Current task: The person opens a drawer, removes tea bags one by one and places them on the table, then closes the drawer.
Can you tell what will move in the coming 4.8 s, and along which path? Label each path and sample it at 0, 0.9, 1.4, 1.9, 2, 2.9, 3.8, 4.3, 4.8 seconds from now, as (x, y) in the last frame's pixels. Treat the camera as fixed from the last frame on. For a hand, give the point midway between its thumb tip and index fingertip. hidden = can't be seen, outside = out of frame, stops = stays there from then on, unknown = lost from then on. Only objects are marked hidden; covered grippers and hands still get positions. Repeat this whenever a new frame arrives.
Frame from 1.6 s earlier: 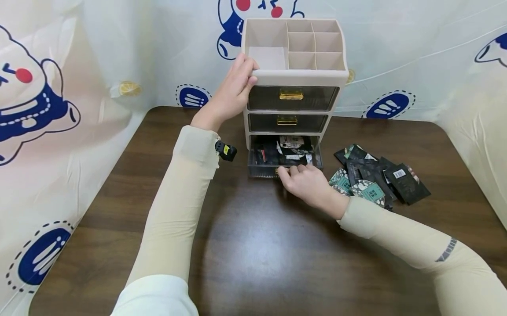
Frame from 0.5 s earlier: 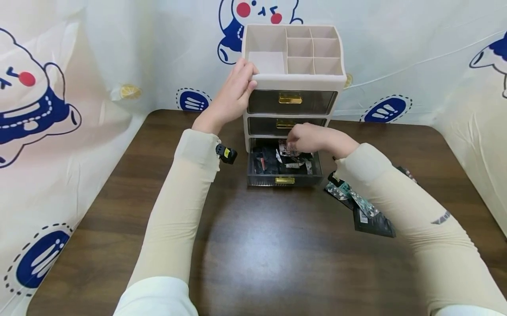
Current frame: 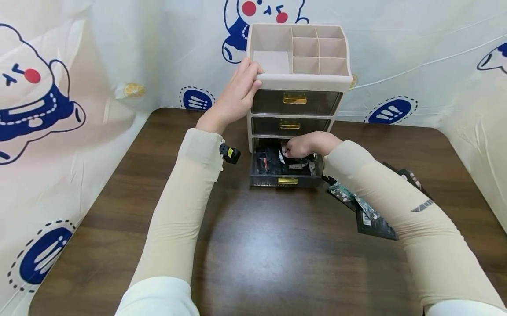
pink floral tea bag: (290, 154) (292, 163) (300, 163) (297, 159) (298, 157) (308, 156) (366, 151) (378, 166) (376, 168)
right hand: (280, 156) (287, 163) (293, 152) (293, 145) (295, 143) (314, 146) (375, 145) (386, 161) (385, 148)

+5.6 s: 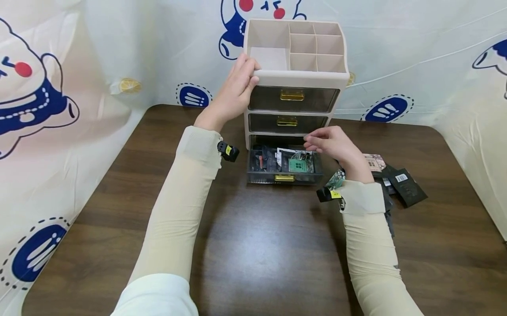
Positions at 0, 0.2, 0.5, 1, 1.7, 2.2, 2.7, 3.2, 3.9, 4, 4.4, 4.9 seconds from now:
green-label tea bag: (298, 164) (298, 164) (298, 164) (299, 165) (298, 163) (297, 157) (304, 154) (326, 149) (381, 158) (386, 160) (384, 166) (382, 168)
right hand: (299, 138) (292, 141) (286, 145) (283, 149) (286, 151) (293, 139) (307, 136) (332, 133) (391, 148) (395, 152) (395, 157) (391, 147)

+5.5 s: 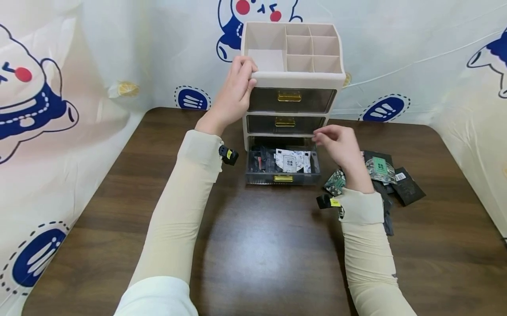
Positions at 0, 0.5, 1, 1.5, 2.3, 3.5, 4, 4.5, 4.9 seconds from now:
white floral tea bag: (287, 162) (287, 162) (286, 161) (289, 161) (295, 154) (370, 148) (387, 160) (381, 169) (381, 169)
right hand: (310, 133) (279, 142) (274, 147) (279, 146) (292, 137) (380, 139) (396, 156) (398, 157) (359, 133)

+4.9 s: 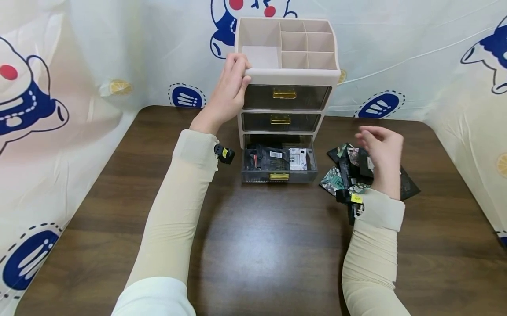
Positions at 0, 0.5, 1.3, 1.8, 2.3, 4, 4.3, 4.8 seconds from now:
black tea bag with barcode: (273, 159) (273, 159) (276, 159) (274, 159) (279, 156) hidden (381, 162) (377, 161)
right hand: (354, 130) (273, 137) (268, 145) (270, 148) (281, 142) unknown

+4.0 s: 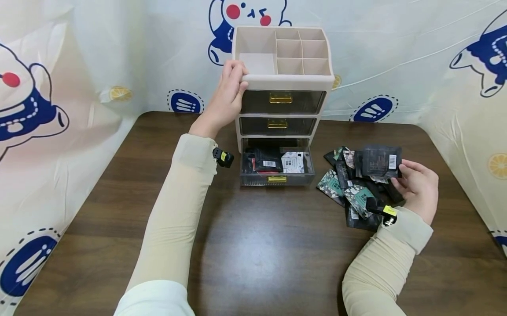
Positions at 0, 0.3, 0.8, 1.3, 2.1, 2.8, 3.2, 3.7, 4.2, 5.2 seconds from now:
black tea bag with barcode: (269, 161) (269, 161) (269, 161) (269, 161) (268, 160) (273, 161) (274, 161) (275, 162) (278, 153) (318, 146)

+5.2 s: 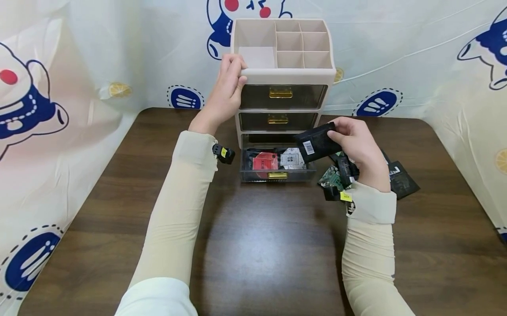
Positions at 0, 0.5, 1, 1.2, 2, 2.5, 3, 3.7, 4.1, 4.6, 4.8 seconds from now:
black tea bag with barcode: (318, 142) (350, 143) (379, 151) (378, 159) (368, 162) stops
right hand: (321, 131) (355, 134) (384, 144) (388, 147) (344, 130) (280, 130) (252, 143) (252, 144) (259, 155) (264, 148) (271, 144)

